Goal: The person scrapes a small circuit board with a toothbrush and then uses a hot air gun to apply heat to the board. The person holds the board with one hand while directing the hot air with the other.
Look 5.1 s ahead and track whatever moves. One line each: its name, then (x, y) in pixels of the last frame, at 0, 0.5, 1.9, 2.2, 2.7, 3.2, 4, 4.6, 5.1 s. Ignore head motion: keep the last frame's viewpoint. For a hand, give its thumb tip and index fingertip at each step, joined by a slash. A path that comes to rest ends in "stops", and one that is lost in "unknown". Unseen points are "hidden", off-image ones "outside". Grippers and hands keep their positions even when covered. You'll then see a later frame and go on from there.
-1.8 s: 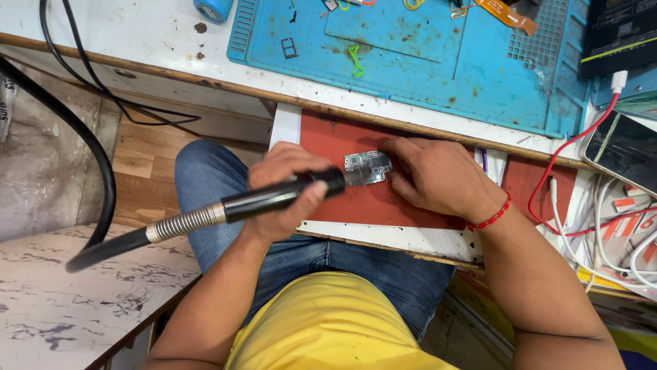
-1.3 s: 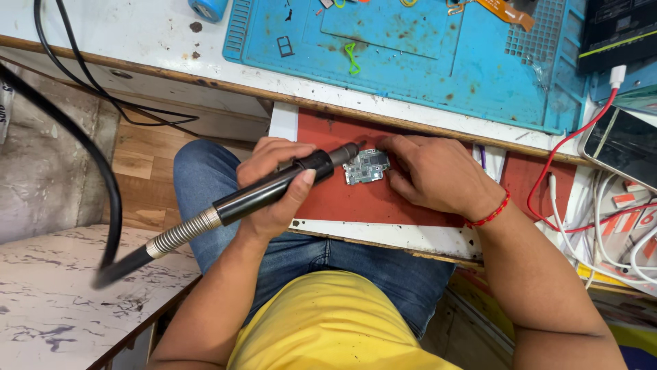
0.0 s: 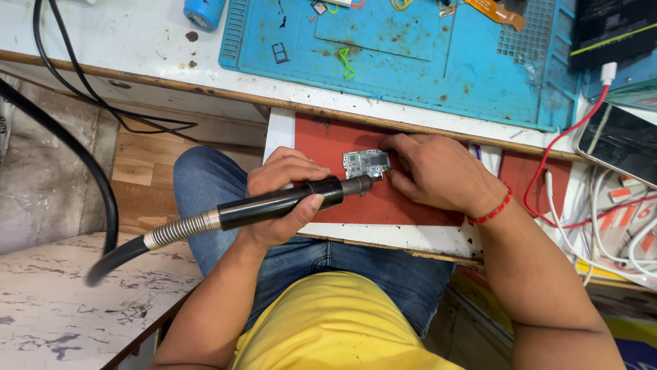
black hot air gun: (267, 207) (248, 194) (258, 199) (250, 196) (260, 197) (267, 194) (263, 193) (259, 195) (270, 203)
small circuit board: (366, 163) (363, 161) (357, 173) (359, 175) (361, 175) (364, 176) (365, 165) stops
left hand: (320, 200)/(321, 176) (299, 184)/(302, 166) (306, 196)/(307, 175) (298, 187)/(299, 165) (307, 192)/(310, 174) (311, 188)/(311, 167) (311, 187)/(312, 170) (307, 186)/(310, 167) (317, 195)/(318, 173)
right hand: (391, 171)/(384, 146) (380, 176)/(383, 152) (375, 180)/(374, 149) (381, 186)/(380, 158) (385, 184)/(384, 152) (387, 182)/(385, 150) (384, 174)/(382, 146) (388, 177)/(386, 148) (391, 180)/(388, 152)

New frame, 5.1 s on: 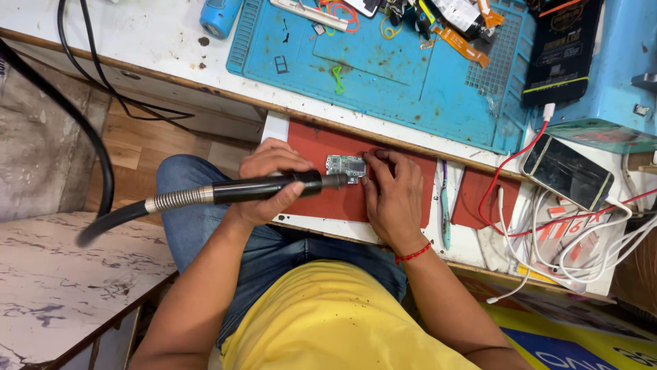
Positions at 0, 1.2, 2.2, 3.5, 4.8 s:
black hot air gun: (257, 188) (246, 184) (247, 179) (255, 188) (246, 184)

